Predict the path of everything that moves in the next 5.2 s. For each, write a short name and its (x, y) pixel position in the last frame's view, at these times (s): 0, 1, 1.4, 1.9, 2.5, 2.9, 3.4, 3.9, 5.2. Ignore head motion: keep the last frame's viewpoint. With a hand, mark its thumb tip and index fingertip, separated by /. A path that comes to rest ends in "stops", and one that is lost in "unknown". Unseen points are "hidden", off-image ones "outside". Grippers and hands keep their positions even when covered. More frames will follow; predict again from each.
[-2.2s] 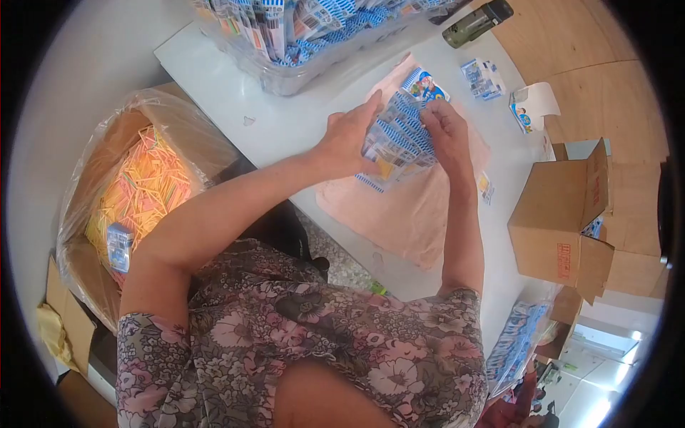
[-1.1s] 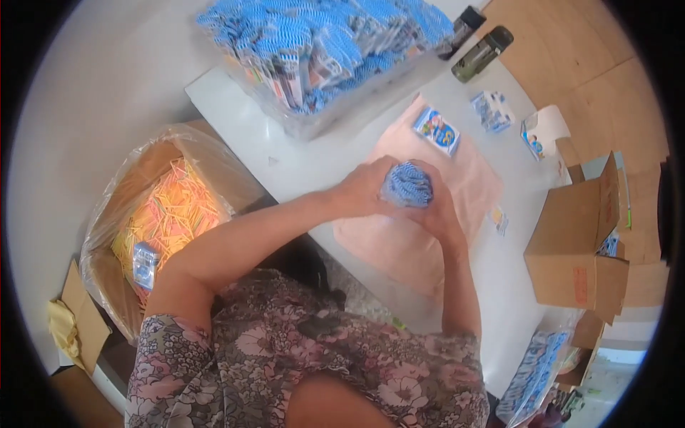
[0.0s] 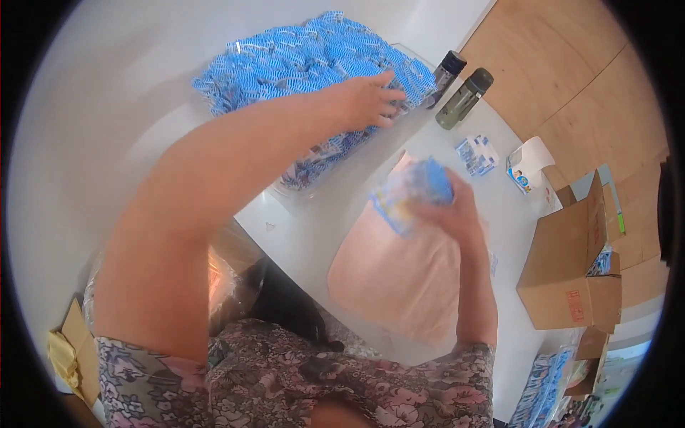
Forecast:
bunch of blue-striped filled packets: (413, 192) (401, 90) hidden hidden hidden hidden hidden hidden hidden
left hand: (369, 118)/(390, 117) (363, 113)/(382, 107) (385, 154)/(402, 135) (163, 291)/(161, 287) (135, 278)/(133, 280) (135, 274)/(132, 274) (137, 274)/(134, 272) (132, 274)/(129, 276) (130, 274)/(128, 275)
right hand: (410, 207)/(418, 181) (388, 104)/(405, 92) (380, 113)/(382, 74) unknown

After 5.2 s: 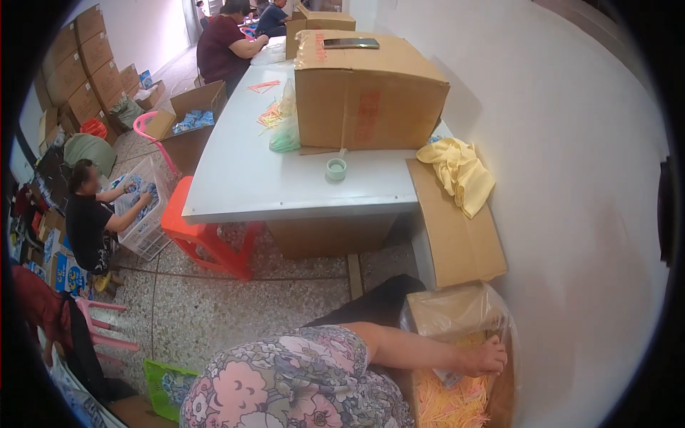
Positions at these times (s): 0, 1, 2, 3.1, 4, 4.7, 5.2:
small clear bag with blue striped edges: (454, 358) (454, 358) (481, 400) outside outside (461, 426) (463, 423)
left hand: (493, 371)/(493, 368) (455, 355)/(465, 345) (479, 395)/(475, 388) outside outside (461, 426)/(459, 427) (463, 422)/(460, 422)
right hand: (468, 405)/(491, 404) outside outside (462, 426)/(458, 427) (473, 420)/(466, 426) outside outside

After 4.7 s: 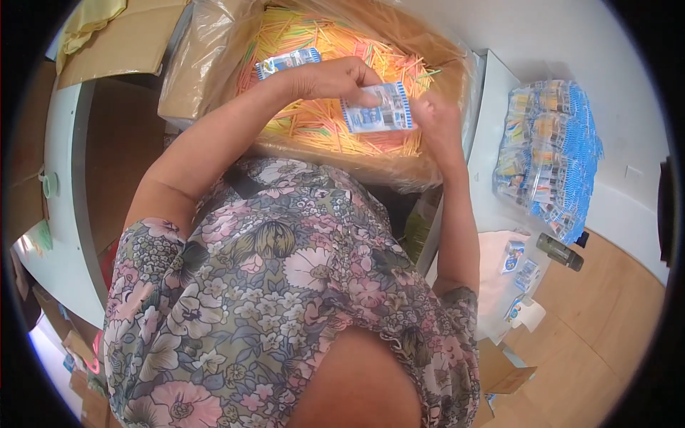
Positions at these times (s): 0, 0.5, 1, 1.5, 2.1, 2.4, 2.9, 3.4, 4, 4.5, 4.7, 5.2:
small clear bag with blue striped edges: (377, 108) (376, 102) (378, 92) (378, 104) (387, 86) (383, 86) (386, 77) (389, 78) (398, 86) (396, 80) (421, 96) (509, 257)
small bunch of pink sticks: (420, 106) (407, 117) (397, 126) (401, 88) (414, 115) (420, 127) (435, 115) (405, 143) (428, 78) (389, 88) hidden hidden
left hand: (382, 107)/(386, 108) (379, 100)/(379, 101) (377, 89)/(380, 89) (380, 101)/(383, 99) (383, 87)/(390, 85) (386, 82)/(390, 84) (384, 73)/(383, 78) (383, 79)/(382, 81) (386, 90)/(392, 85) (391, 76)/(390, 85) (379, 81)/(373, 85) (285, 66)/(281, 53)
right hand: (409, 102)/(413, 114) (393, 118)/(390, 116) (393, 129)/(394, 125) (394, 89)/(397, 97) (409, 100)/(415, 107) (410, 118)/(413, 125) (428, 92)/(434, 105) (397, 130)/(406, 136) (418, 54)/(423, 68) (421, 70)/(427, 48) (408, 104)/(417, 82) (513, 258)/(523, 254)

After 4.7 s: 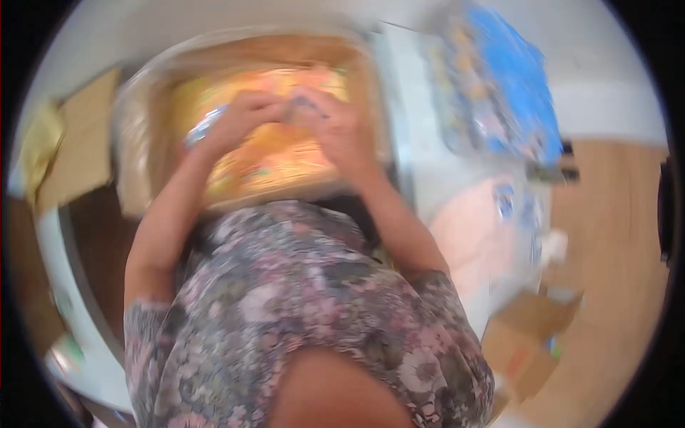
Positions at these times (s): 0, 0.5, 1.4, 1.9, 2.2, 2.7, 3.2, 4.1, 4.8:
small clear bag with blue striped edges: (303, 107) (497, 205) (492, 198) stops
small clear bag with blue striped edges: (205, 125) (205, 125) (237, 113) (261, 89) (237, 64) (192, 65) (199, 58) (272, 108) (269, 102)
small bunch of yellow-orange sticks: hidden hidden hidden hidden hidden hidden hidden (266, 72) (304, 73)
left hand: (283, 108)/(283, 113) (209, 131)/(202, 120) (238, 97)/(242, 92) (262, 85)/(261, 94) (233, 68)/(239, 69) (182, 59)/(192, 52) (193, 57)/(203, 54) (270, 103)/(275, 104) (271, 102)/(273, 100)
right hand: (310, 116)/(309, 92) (503, 203)/(511, 194) (284, 108)/(286, 89) (335, 123)/(333, 121) (331, 113)/(331, 109) (264, 87)/(269, 83) (259, 84)/(261, 82) (266, 79)/(267, 81) (297, 65)/(304, 71)

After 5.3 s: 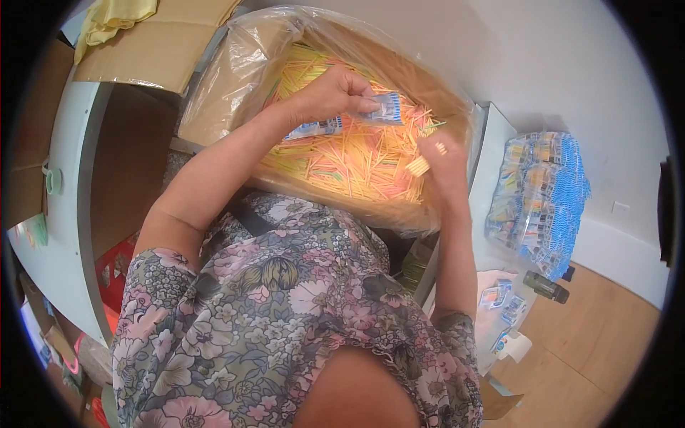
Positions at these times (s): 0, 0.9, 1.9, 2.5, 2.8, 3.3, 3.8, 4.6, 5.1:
small clear bag with blue striped edges: (376, 109) (380, 116) (407, 150) (495, 295) (493, 282) stops
small clear bag with blue striped edges: (315, 128) (315, 128) (315, 128) (315, 128) (308, 111) (347, 94) (345, 77) (365, 158) (363, 159)
small bunch of yellow-orange sticks: (425, 160) (418, 120) (411, 159) (475, 259) (490, 287) (490, 287) hidden hidden hidden
left hand: (376, 109)/(374, 112) (374, 120)/(380, 115) (350, 104)/(348, 102) (298, 99)/(301, 82) (295, 88)/(294, 79) (354, 83)/(359, 84) (358, 68)/(355, 66) (374, 154)/(375, 154) (375, 151)/(372, 150)
right hand: (415, 143)/(418, 152) (418, 96)/(420, 110) (424, 167)/(433, 149) (498, 293)/(511, 300) (511, 288)/(520, 292) (367, 96)/(368, 86) (349, 152)/(363, 149) (380, 124)/(378, 124) (393, 113)/(389, 118)

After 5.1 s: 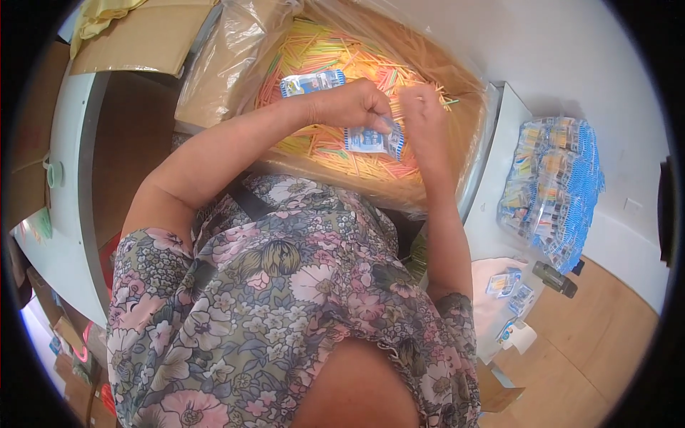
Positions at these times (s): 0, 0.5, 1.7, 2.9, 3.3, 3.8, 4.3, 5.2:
small clear bag with blue striped edges: (375, 139) (388, 114) (395, 117) (386, 113) (397, 110) (445, 128) (410, 105) (415, 120)
small bunch of yellow-orange sticks: (416, 103) hidden (421, 93) (432, 124) (419, 148) (426, 151) (434, 155) (396, 111)
left hand: (388, 133)/(385, 132) (390, 107)/(385, 111) (390, 106)/(389, 111) (380, 106)/(383, 106) (384, 102)/(388, 102) (367, 97)/(370, 101) (382, 99)/(384, 99) (390, 105)/(393, 108)
right hand: (411, 93)/(406, 98) (404, 155)/(414, 157) (414, 73)/(427, 87) (435, 102)/(435, 114) (415, 125)/(423, 136) (395, 124)/(400, 125) (429, 131)/(431, 141) (429, 106)/(439, 98)

